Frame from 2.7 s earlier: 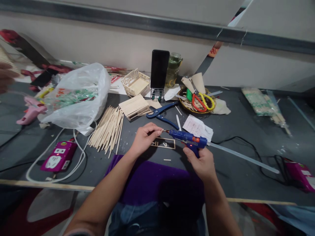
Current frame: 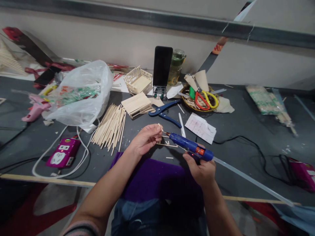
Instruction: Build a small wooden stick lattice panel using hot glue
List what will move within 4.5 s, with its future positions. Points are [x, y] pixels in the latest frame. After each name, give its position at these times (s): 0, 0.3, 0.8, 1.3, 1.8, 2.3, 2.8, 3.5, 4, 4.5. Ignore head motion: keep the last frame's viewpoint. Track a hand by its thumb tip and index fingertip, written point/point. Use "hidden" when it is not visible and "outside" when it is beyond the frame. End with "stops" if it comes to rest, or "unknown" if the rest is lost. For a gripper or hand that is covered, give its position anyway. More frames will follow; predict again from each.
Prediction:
blue hot glue gun: [193, 147] [194, 147] [196, 146] [211, 137] [220, 132] [217, 132] [219, 134] stops
short wooden stick piece: [161, 128] [161, 129] [161, 129] [165, 131] [176, 136] hidden hidden hidden hidden [174, 142]
left hand: [163, 128]/[160, 132] [163, 128]/[160, 132] [164, 128]/[160, 132] [169, 132]/[165, 132] [175, 136]/[175, 139] [173, 138]/[171, 141] [173, 139]/[171, 141] [174, 139]/[171, 141] [175, 139]/[171, 142] [172, 135]/[169, 137]
right hand: [184, 152]/[183, 145] [184, 152]/[183, 145] [186, 152]/[184, 150] [208, 148]/[207, 151] [222, 137]/[220, 142] [220, 140]/[219, 135] [193, 142]/[188, 141] [192, 142]/[187, 141] [183, 146]/[179, 144] [186, 145]/[182, 144]

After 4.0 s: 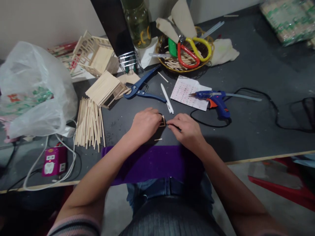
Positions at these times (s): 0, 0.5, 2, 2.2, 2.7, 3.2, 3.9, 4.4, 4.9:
blue hot glue gun: [214, 98] [214, 98] [214, 98] [214, 98] [214, 98] [213, 98] [226, 92] [219, 95] [215, 96]
left hand: [159, 120]/[157, 124] [152, 117]/[152, 120] [154, 126]/[153, 128] [154, 128]/[154, 128] [153, 124]/[154, 125] [153, 121]/[153, 124] [150, 124]/[152, 125] [151, 121]/[153, 121] [171, 100]/[174, 101]
right hand: [170, 125]/[166, 124] [172, 123]/[168, 123] [159, 122]/[159, 123] [159, 122]/[159, 123] [218, 107]/[217, 106] [220, 108]/[226, 106] [216, 112]/[232, 105] [212, 112]/[224, 102] [210, 114]/[219, 101]

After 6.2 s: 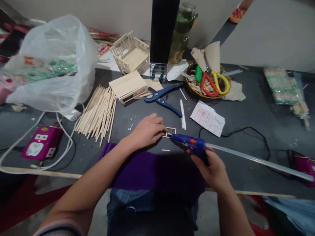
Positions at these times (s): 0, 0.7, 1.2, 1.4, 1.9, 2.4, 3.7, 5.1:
blue hot glue gun: [191, 142] [190, 142] [191, 142] [191, 142] [195, 142] hidden [229, 126] [229, 126]
left hand: [164, 132]/[166, 133] [165, 133]/[165, 134] [164, 133]/[166, 134] [164, 133]/[166, 134] [166, 136]/[165, 134] [167, 135]/[165, 134] [166, 135]/[165, 134] [138, 115]/[142, 115]

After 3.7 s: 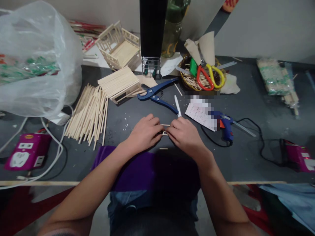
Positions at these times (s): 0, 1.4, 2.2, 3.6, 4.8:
left hand: [163, 134]/[162, 132] [132, 115]/[136, 115] [129, 113]/[133, 113] [164, 134]/[162, 133] [165, 133]/[160, 135]
right hand: [166, 131]/[168, 133] [186, 130]/[183, 130] [187, 130]/[183, 129] [170, 135]/[165, 134] [175, 134]/[172, 134]

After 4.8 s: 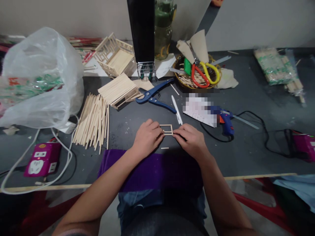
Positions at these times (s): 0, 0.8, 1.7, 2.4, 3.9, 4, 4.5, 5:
left hand: [165, 133]/[161, 135] [164, 133]/[161, 135] [165, 134]/[164, 132] [164, 134]/[160, 135] [162, 131]/[157, 134] [160, 128]/[156, 132] [157, 124]/[155, 127] [160, 127]/[157, 128]
right hand: [174, 133]/[172, 133] [174, 133]/[169, 128] [170, 135]/[166, 132] [175, 133]/[174, 136] [185, 129]/[183, 132] [186, 128]/[184, 131] [198, 127]/[199, 130] [233, 128]/[232, 125]

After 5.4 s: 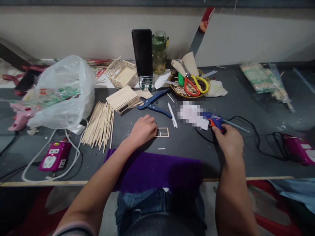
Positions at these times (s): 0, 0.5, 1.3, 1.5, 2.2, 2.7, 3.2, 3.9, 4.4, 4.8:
blue hot glue gun: [214, 119] [218, 120] [213, 121] [214, 122] [229, 120] [233, 117] [258, 113] [209, 127] [199, 130] [199, 130]
white paper slip with red print: [192, 115] [192, 115] [192, 115] [192, 115] [192, 115] [198, 113] [200, 116] [189, 110] stops
short wooden stick piece: hidden [142, 119] [153, 122] [155, 122] [174, 123] hidden hidden [171, 114] [166, 118] [166, 118]
left hand: [155, 128]/[153, 131] [143, 119]/[142, 117] [154, 121]/[154, 121] [156, 122]/[155, 121] [173, 122]/[174, 123] [184, 128]/[186, 131] [181, 125]/[182, 128] [171, 114]/[169, 113] [168, 117]/[166, 118] [167, 117]/[166, 118]
right hand: [214, 127]/[218, 126] [219, 127]/[223, 122] [211, 130]/[214, 124] [210, 132]/[213, 127] [215, 125]/[219, 124] [219, 122]/[220, 121] [236, 118]/[239, 118] [198, 134]/[194, 135] [190, 138]/[189, 140] [189, 138]/[189, 142]

